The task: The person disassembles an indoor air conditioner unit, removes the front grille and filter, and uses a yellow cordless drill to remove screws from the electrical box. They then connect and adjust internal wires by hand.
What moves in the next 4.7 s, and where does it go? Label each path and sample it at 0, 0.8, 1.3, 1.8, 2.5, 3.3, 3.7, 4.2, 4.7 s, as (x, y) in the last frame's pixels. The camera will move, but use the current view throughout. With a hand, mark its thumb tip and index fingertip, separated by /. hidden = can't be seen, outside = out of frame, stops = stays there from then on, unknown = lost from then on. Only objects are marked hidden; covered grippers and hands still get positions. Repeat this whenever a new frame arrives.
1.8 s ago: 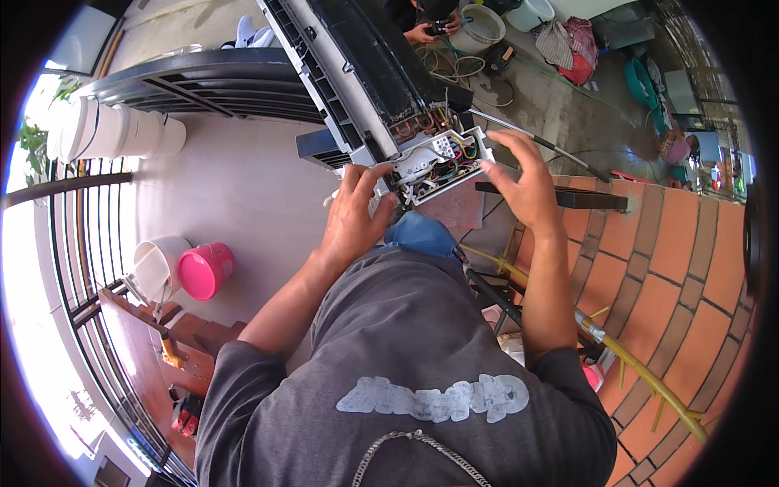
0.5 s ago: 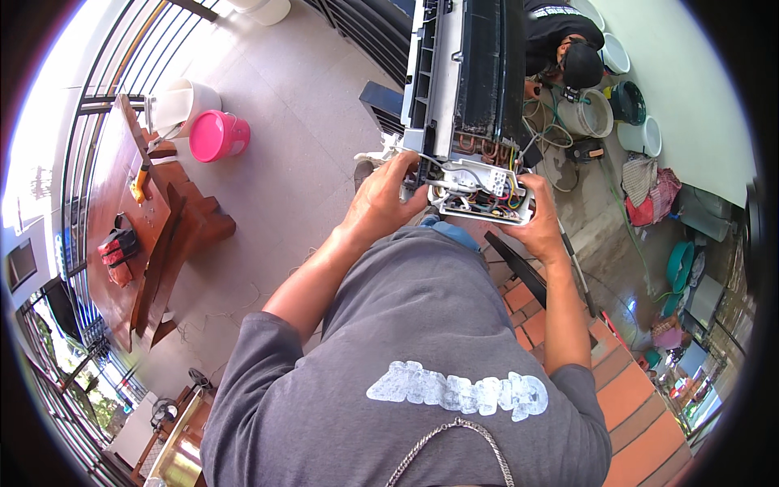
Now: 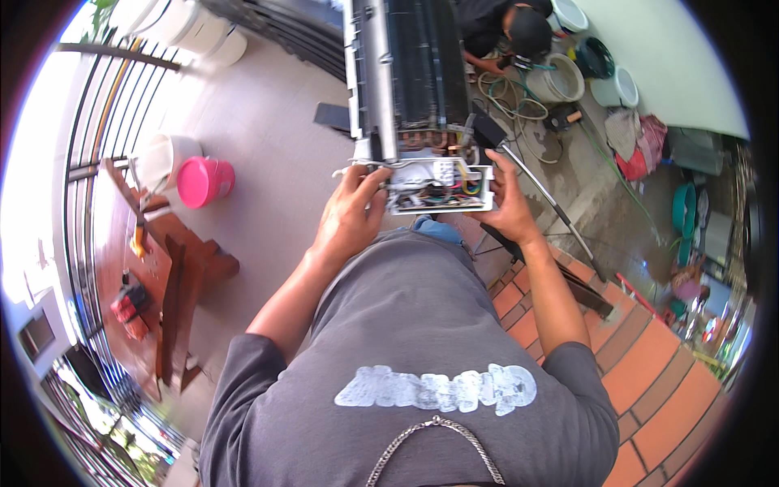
left hand: (380, 197)/(388, 173) (440, 206)/(464, 168) (443, 204)/(466, 179) (358, 234)/(350, 227) (398, 204)/(395, 186) (401, 201)/(387, 172) (392, 194)/(378, 174) (383, 203)/(395, 188) (395, 213)/(389, 202)
right hand: (465, 215)/(481, 160) (426, 198)/(424, 185) (427, 201)/(427, 185) (458, 213)/(486, 164) (421, 208)/(403, 145) (432, 208)/(409, 165) (431, 210)/(409, 162) (419, 198)/(413, 184) (410, 204)/(400, 192)

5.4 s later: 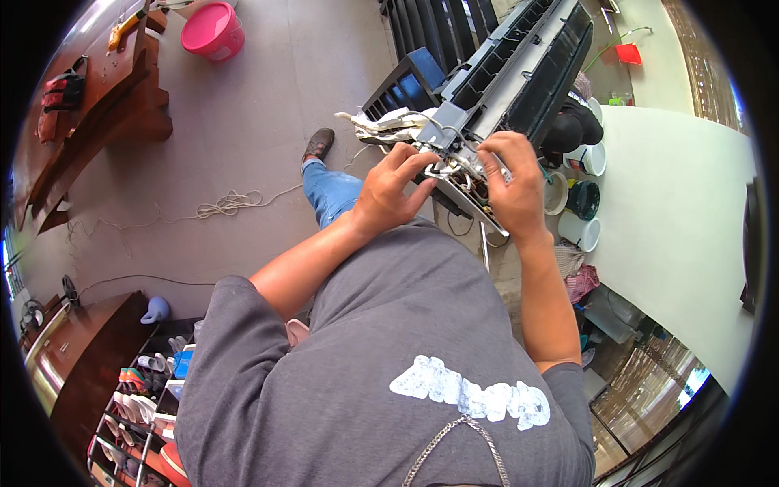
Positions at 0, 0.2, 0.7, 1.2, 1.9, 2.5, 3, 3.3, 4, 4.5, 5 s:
yellow cordless drill: (123, 30) (123, 30) (123, 30) (123, 30) (135, 28) (263, 147) (340, 307) (340, 286) (336, 275) stops
left hand: (429, 182)/(431, 164) (424, 175)/(427, 161) (411, 154)/(406, 158) (135, 42)/(134, 48) (133, 22)/(131, 28) (266, 129)/(270, 134) (387, 168)/(382, 177) (427, 161)/(427, 176) (427, 167)/(430, 147) (429, 170)/(441, 146) (424, 161)/(440, 143)
right hand: (484, 156)/(486, 149) (516, 160)/(515, 153) (462, 209)/(461, 200) (300, 139)/(303, 134) (215, 125)/(221, 120) (262, 147)/(279, 141) (340, 269)/(342, 266) (346, 253)/(344, 249) (342, 246)/(340, 240) (342, 248)/(340, 241) (340, 241)/(339, 236)

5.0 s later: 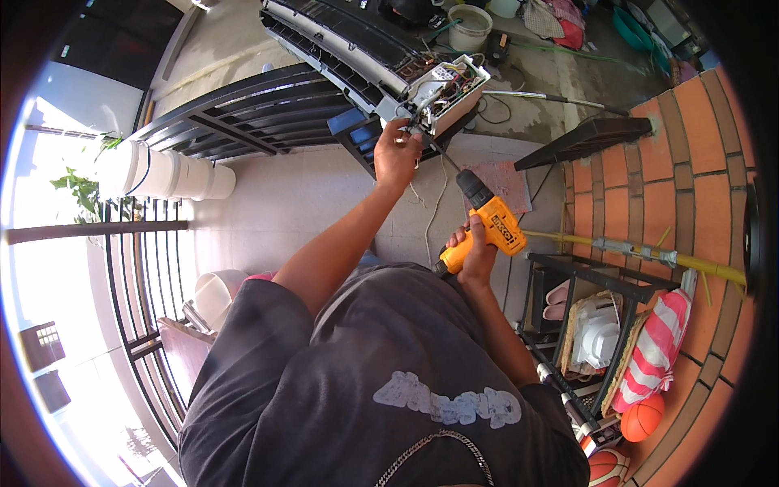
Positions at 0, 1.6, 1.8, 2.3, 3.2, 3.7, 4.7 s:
yellow cordless drill: (492, 225) (501, 240) (502, 239) (506, 235) (516, 219) (523, 211) (528, 204)
left hand: (420, 136)/(407, 121) (412, 143)/(409, 140) (416, 143)/(411, 143) (419, 153)/(413, 147) (420, 140)/(420, 137) (420, 136)/(416, 135) (408, 136)/(405, 135)
right hand: (472, 218)/(469, 218) (488, 234)/(484, 229) (489, 235)/(486, 230) (492, 231)/(488, 230) (496, 216)/(494, 211) (497, 207)/(496, 205) (501, 202)/(498, 197)

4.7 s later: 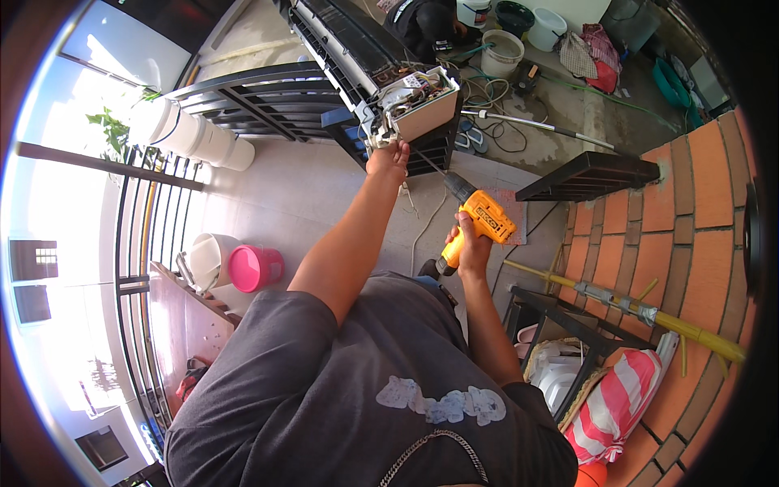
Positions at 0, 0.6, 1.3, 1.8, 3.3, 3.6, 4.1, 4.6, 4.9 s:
yellow cordless drill: (483, 219) (481, 221) (387, 267) (296, 276) (482, 220) (482, 175) (488, 117) (322, 17) (223, 72)
white electrical cable: hidden hidden hidden hidden (399, 155) (404, 164) (382, 148) (393, 146) (381, 151)
left hand: (392, 139)/(391, 139) (407, 168)/(411, 171) (231, 338)/(232, 337) (222, 345)/(227, 348) (397, 153)/(392, 142) (402, 174)/(397, 177) (382, 154)/(379, 144) (390, 151)/(389, 146) (310, 123)/(330, 120)
right hand: (461, 214)/(462, 210) (466, 220)/(466, 219) (423, 258)/(432, 261) (352, 283)/(365, 285) (486, 246)/(492, 243) (493, 215)/(499, 213) (510, 187)/(507, 174) (391, 54)/(373, 26) (353, 107)/(318, 88)

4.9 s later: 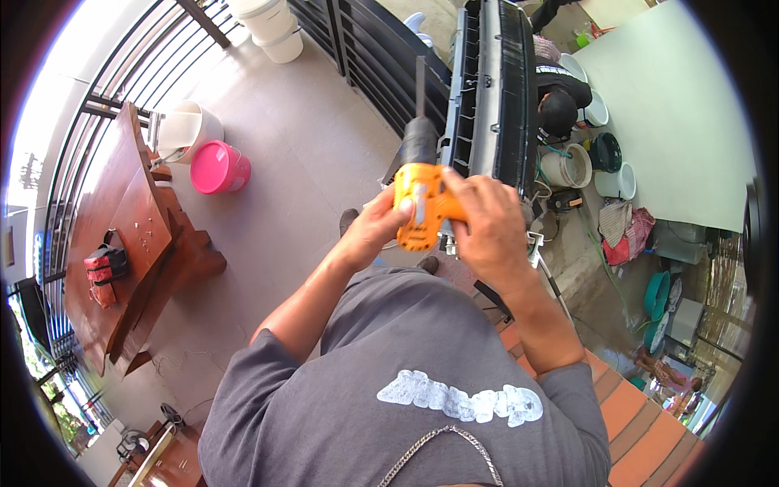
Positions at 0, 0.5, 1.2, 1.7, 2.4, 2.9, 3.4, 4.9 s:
yellow cordless drill: (422, 201) (232, 175) (160, 226) (157, 233) stops
white electrical cable: (429, 232) (408, 225) (408, 225) (408, 225) (434, 231) (463, 247) (461, 248) (463, 242)
left hand: (406, 197)/(420, 190) (250, 179)/(250, 177) (160, 239)/(173, 237) (154, 248)/(168, 248) (414, 231)/(416, 225) (456, 246)/(458, 250) (452, 240)/(454, 243) (466, 241)/(466, 243)
right hand: (455, 215)/(447, 168) (523, 205)/(521, 196) (526, 184)/(530, 185) (514, 200)/(516, 197) (501, 258)/(503, 251) (482, 256)/(486, 247) (475, 258)/(481, 240) (486, 246)/(481, 239)

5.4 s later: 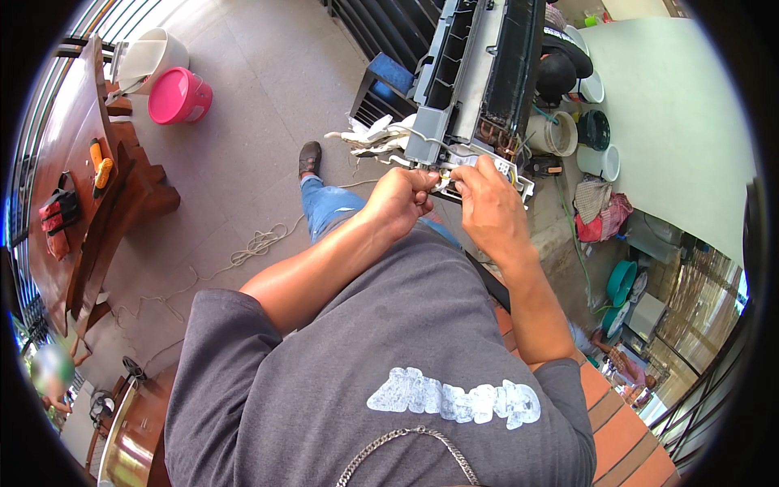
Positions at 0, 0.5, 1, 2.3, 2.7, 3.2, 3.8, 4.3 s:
white electrical cable: (441, 178) (443, 184) (443, 180) (440, 178) (445, 178) (483, 165) (473, 162) (463, 174)
left hand: (434, 172)/(437, 173) (438, 174)/(438, 178) (435, 173)/(440, 178) (432, 176)/(439, 176) (436, 183)/(436, 168) (447, 173)/(458, 171) stops
right hand: (458, 185)/(458, 176) (459, 186)/(459, 181) (456, 189)/(463, 178) (452, 184)/(456, 179) (460, 171)/(464, 167) (505, 190)/(505, 184) (520, 196)/(519, 188) (496, 208)/(499, 199)

